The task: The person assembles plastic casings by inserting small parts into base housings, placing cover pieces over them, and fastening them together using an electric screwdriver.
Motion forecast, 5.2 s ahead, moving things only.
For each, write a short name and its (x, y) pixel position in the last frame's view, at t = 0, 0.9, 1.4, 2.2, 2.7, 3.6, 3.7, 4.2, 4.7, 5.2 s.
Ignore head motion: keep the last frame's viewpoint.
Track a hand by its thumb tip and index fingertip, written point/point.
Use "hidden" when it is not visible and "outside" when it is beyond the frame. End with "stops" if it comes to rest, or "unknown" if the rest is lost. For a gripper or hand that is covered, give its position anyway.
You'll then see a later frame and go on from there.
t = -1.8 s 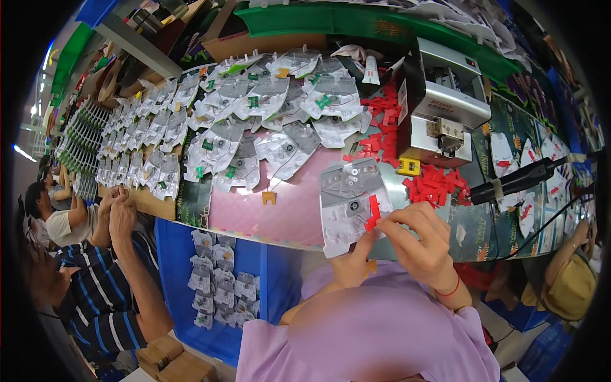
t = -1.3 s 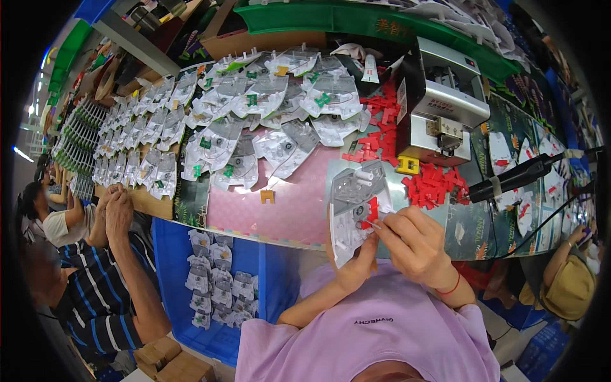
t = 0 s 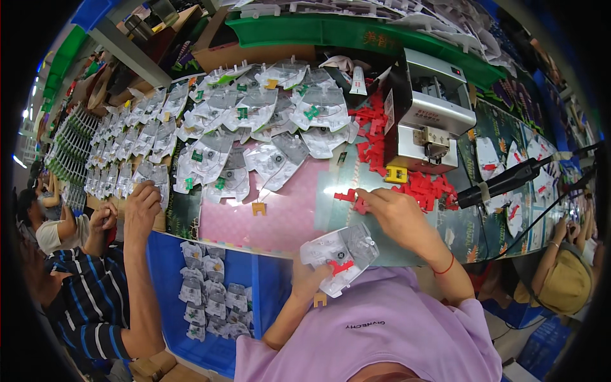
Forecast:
grey-white base housing: (340, 257) (348, 268) (358, 274) (384, 275) (387, 268) (383, 237) (382, 252) (367, 227) (369, 237) (380, 238)
red plastic lever: (341, 266) (346, 278) (355, 285) (378, 282) (376, 276) (376, 264) (376, 263) (369, 237) (375, 245) (390, 244)
red plastic lever: hidden hidden (377, 217) (378, 267) (378, 264) (378, 239) (376, 240) (364, 211) (373, 220) (383, 220)
white cover plate: hidden hidden hidden hidden hidden hidden hidden (411, 198) (406, 229) (414, 225)
left hand: (328, 269)/(326, 247) (334, 276)/(338, 252) (344, 280)/(347, 259) (371, 278)/(381, 244) (371, 263)/(381, 242) (369, 256)/(378, 236) (366, 255)/(374, 235) (354, 229)/(360, 210) (370, 236)/(379, 219) (381, 235)/(388, 214)
right hand: (374, 211)/(365, 199) (368, 198)/(361, 192) (386, 215)/(384, 210) (386, 264)/(388, 256) (386, 258)/(384, 253) outside outside (422, 168)/(413, 164) (409, 205)/(400, 196) (433, 229)/(433, 213)

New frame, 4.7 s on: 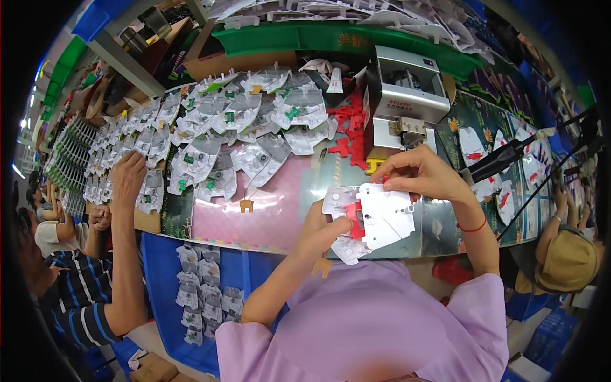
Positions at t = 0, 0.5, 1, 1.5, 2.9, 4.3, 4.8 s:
grey-white base housing: (349, 225) (359, 225) (373, 226) (375, 230) (360, 224) (360, 214) (354, 210)
red plastic lever: (356, 233) (370, 230) (384, 231) (383, 235) hidden hidden hidden
red plastic lever: (352, 208) (361, 207) (377, 205) (378, 207) hidden hidden hidden
white cover plate: (386, 215) (391, 209) (410, 212) (407, 215) (391, 211) (384, 203) (379, 199)
black electric screwdriver: (492, 163) (492, 163) (492, 163) (492, 163) (492, 163) (501, 117) (493, 142)
left hand: (349, 223)/(359, 208) (360, 220)/(367, 202) (372, 218)/(378, 203) (375, 223)/(381, 207) (380, 226)/(375, 203) (377, 214)/(372, 197) (373, 208)/(366, 194)
right hand: (386, 191)/(377, 183) (412, 212)/(408, 194) (427, 209)/(423, 199) (429, 214)/(422, 206) (391, 242)/(382, 195) (431, 126)/(435, 103) (421, 167)/(423, 164)

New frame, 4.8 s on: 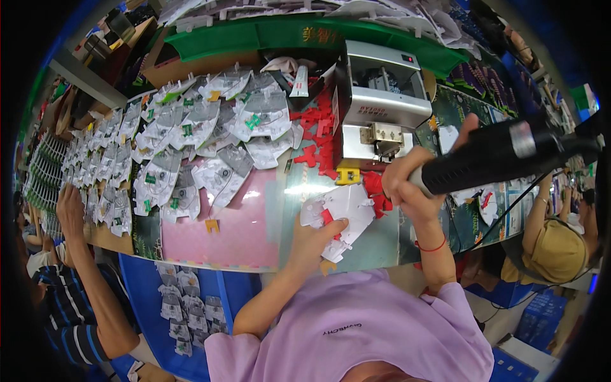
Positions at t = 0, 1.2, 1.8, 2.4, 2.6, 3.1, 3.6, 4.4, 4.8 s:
grey-white base housing: (325, 224) (335, 232) (347, 241) (353, 245) (354, 241) (338, 231) (333, 220) (339, 226) (326, 229)
white cover plate: (350, 211) (362, 219) (373, 231) (379, 244) (378, 238) (363, 217) (360, 211) (366, 213) (351, 211)
black electric screwdriver: (482, 159) (506, 181) (487, 159) (480, 232) (490, 232) (479, 141) (493, 203) (480, 260) (483, 196)
left hand: (345, 222)/(337, 206) (355, 229)/(350, 212) (363, 238)/(362, 218) (372, 250)/(372, 226) (372, 243)/(372, 228) (357, 231)/(350, 213) (353, 220)/(346, 201) (362, 227)/(353, 204) (345, 228)/(337, 204)
right hand: (396, 186)/(398, 182) (414, 168)/(421, 162) (408, 207)/(409, 198) (381, 252)/(460, 183) (395, 254)/(406, 244) (403, 140)/(408, 148) (404, 247)/(448, 167) (382, 284)/(391, 269) (420, 215)/(426, 188)

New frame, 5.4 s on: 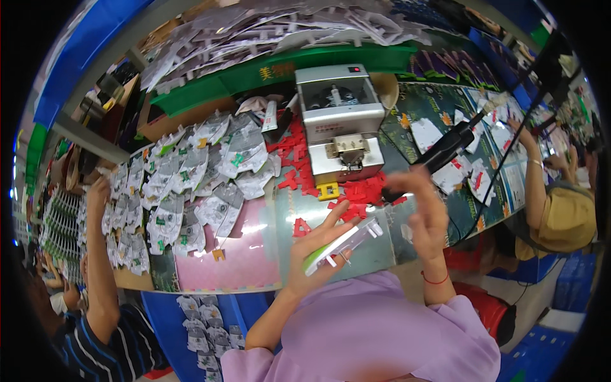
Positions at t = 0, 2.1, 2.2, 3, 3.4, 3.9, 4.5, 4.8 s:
grey-white base housing with green circuit board: (243, 153) (240, 163) (244, 164) (323, 232) (326, 240) (317, 240) (323, 242) (324, 243)
left hand: (348, 254)/(350, 222) (258, 188)/(256, 185) (261, 197)/(258, 192) (324, 265)/(312, 240) (348, 264)/(343, 243) (349, 266)/(330, 245) (336, 272)/(334, 258) (342, 272)/(337, 260)
right hand: (402, 214)/(408, 175) (395, 220)/(387, 218) (391, 220)/(382, 217) (345, 214)/(331, 184) (341, 231)/(335, 217) (330, 257)/(330, 246) (338, 315)/(343, 305) (339, 314)/(342, 305)

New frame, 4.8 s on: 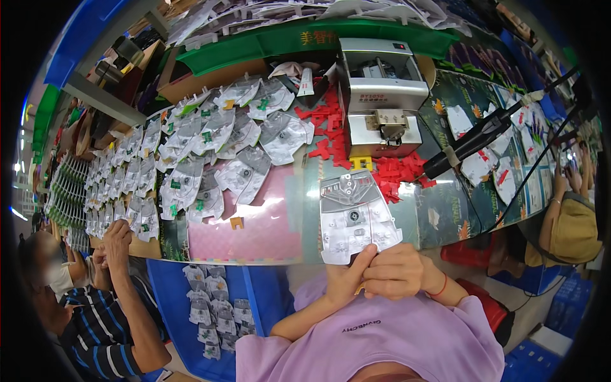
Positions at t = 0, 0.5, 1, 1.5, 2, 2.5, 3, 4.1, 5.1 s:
grey-white base housing with green circuit board: (356, 217) (298, 212) (312, 211) (325, 210) (333, 211) (330, 215) (338, 221) (319, 267) (350, 256)
red plastic lever: hidden hidden hidden (400, 204) (371, 218) (351, 223) (348, 223) (321, 275) (344, 265)
red plastic lever: hidden hidden hidden hidden hidden hidden hidden (331, 200) (333, 247)
left hand: (369, 250)/(364, 237) (309, 235)/(310, 218) (322, 235)/(322, 216) (335, 236)/(326, 213) (347, 235)/(344, 228) (346, 238)/(341, 228) (352, 243)/(345, 233) (305, 275)/(301, 260) (331, 260)/(341, 237)
right hand: (362, 295)/(368, 284) (408, 211)/(408, 202) (409, 205)/(411, 200) (400, 216)/(405, 210) (387, 233)/(383, 222) (370, 238)/(362, 232) (370, 246)/(360, 230) (351, 204)/(344, 198) (348, 239)/(338, 235)

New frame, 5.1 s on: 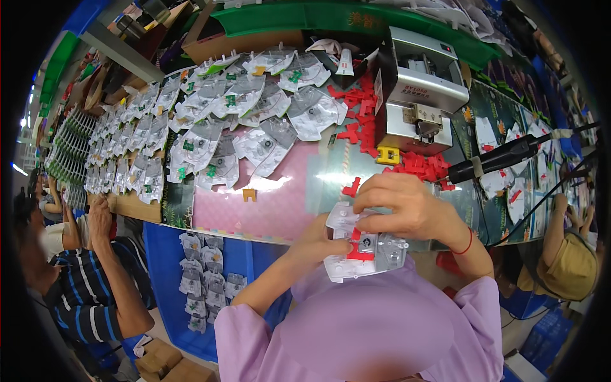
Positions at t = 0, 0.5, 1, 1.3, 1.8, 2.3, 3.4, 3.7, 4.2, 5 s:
grey-white base housing with green circuit board: (368, 246) (379, 249) (387, 223) (378, 215) (378, 211) (382, 226) (377, 198) (379, 206) (401, 219) (401, 221)
red plastic lever: (360, 255) (372, 257) (379, 235) (366, 225) (365, 219) (376, 237) (387, 206) (391, 212) (411, 227) (411, 230)
red plastic lever: (357, 235) (370, 239) (379, 210) (370, 209) (370, 212) (374, 214) (377, 184) (381, 188) (406, 198) (408, 200)
white cover plate: hidden hidden hidden hidden hidden (488, 30) (409, 180) (416, 189) (440, 209) (439, 211)
left hand: (349, 248)/(360, 226) (363, 245)/(374, 225) (367, 230)/(380, 208) (361, 227)/(368, 204) (359, 231)/(365, 207) (363, 231)/(369, 208) (376, 200)/(380, 176) (380, 204)/(385, 181) (401, 214)/(407, 198) (402, 216)/(408, 202)
right hand: (373, 229)/(365, 224) (379, 233)/(371, 228) (395, 198)/(383, 192) (457, 48)/(449, 33) (491, 26)/(490, 19) (518, 51)/(515, 41) (430, 202)/(431, 161) (445, 195)/(448, 169) (459, 207)/(456, 195) (459, 217)/(457, 204)

